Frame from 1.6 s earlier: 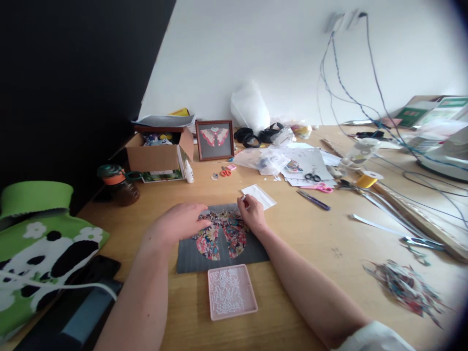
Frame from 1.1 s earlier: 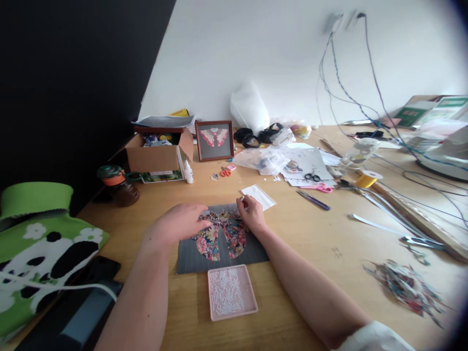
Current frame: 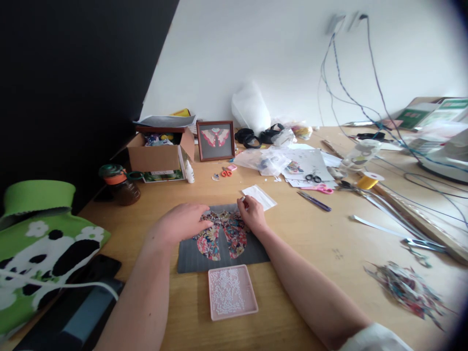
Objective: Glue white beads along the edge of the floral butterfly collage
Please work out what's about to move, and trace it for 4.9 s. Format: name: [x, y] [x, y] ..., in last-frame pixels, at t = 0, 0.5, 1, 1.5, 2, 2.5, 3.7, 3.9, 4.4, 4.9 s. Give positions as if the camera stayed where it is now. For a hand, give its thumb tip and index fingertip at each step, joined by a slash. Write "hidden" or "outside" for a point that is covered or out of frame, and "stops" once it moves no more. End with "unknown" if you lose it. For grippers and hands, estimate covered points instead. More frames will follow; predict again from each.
white bead picker pen: [243, 195] [244, 196] [263, 185] [272, 195] [265, 188] [268, 180] hidden hidden hidden hidden
small flat white packet: [260, 197] [260, 197] [260, 197] [255, 198] [255, 190] [259, 187] [263, 185] stops
right hand: [239, 200]/[244, 208] [241, 200]/[244, 207] [256, 187]/[252, 188] [266, 205]/[262, 205] [261, 201]/[258, 200] [262, 193]/[258, 188] [235, 181]/[235, 179] [236, 179]/[236, 178] [243, 181]/[237, 179] unknown

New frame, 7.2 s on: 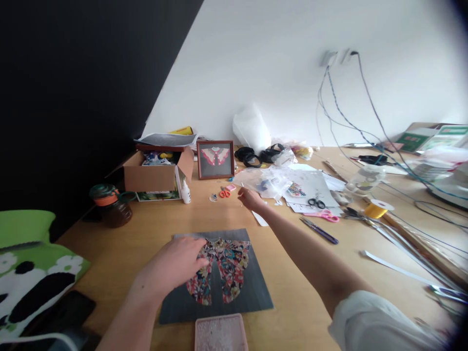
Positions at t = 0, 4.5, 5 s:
left hand: [204, 259]/[207, 248] [214, 264]/[214, 258] [209, 259]/[212, 250]

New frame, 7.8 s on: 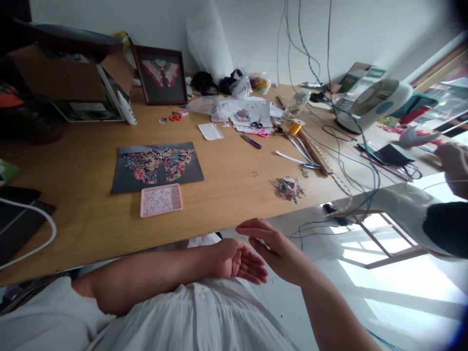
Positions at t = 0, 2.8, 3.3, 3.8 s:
white bead picker pen: hidden hidden [173, 103] [182, 153]
right hand: [252, 238]/[234, 234] [171, 111]/[167, 110] [158, 98]/[152, 98] [171, 156]/[170, 163]

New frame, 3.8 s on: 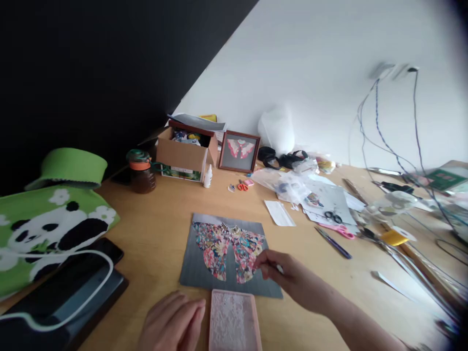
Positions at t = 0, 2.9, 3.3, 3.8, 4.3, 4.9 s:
pink square tray of white beads: [234, 323] [234, 323] [232, 323] [234, 317] [286, 254] [290, 248]
white bead picker pen: [278, 267] [270, 264] [239, 281] [245, 276] [298, 232] [298, 228]
left hand: [198, 309]/[207, 307] outside [214, 267]/[225, 254] [215, 250]/[216, 246] [210, 299]/[212, 273] [208, 307]/[205, 280]
right hand: [263, 265]/[257, 271] [269, 304]/[257, 279] outside/[229, 292] outside/[236, 293] [287, 270]/[287, 243] [291, 263]/[289, 239]

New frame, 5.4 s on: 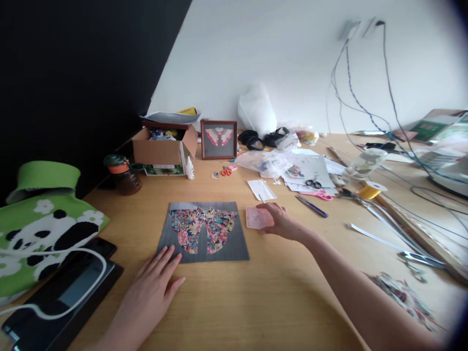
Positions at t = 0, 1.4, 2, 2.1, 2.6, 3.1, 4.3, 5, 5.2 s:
pink square tray of white beads: [259, 217] [250, 211] [249, 209] stops
white bead picker pen: [261, 200] [253, 194] [250, 194] [249, 193] [254, 187] [261, 196] [259, 199] stops
left hand: [181, 277]/[180, 256] [169, 267]/[169, 250] [171, 265]/[171, 248] [176, 264]/[177, 247] [247, 271]/[248, 261] [234, 244]/[240, 238] [237, 247]/[235, 240] stops
right hand: [262, 230]/[256, 210] [254, 224]/[246, 205] [252, 222]/[244, 204] [252, 222]/[243, 204] [253, 186]/[249, 185] [256, 195]/[254, 205] [253, 199]/[254, 210] stops

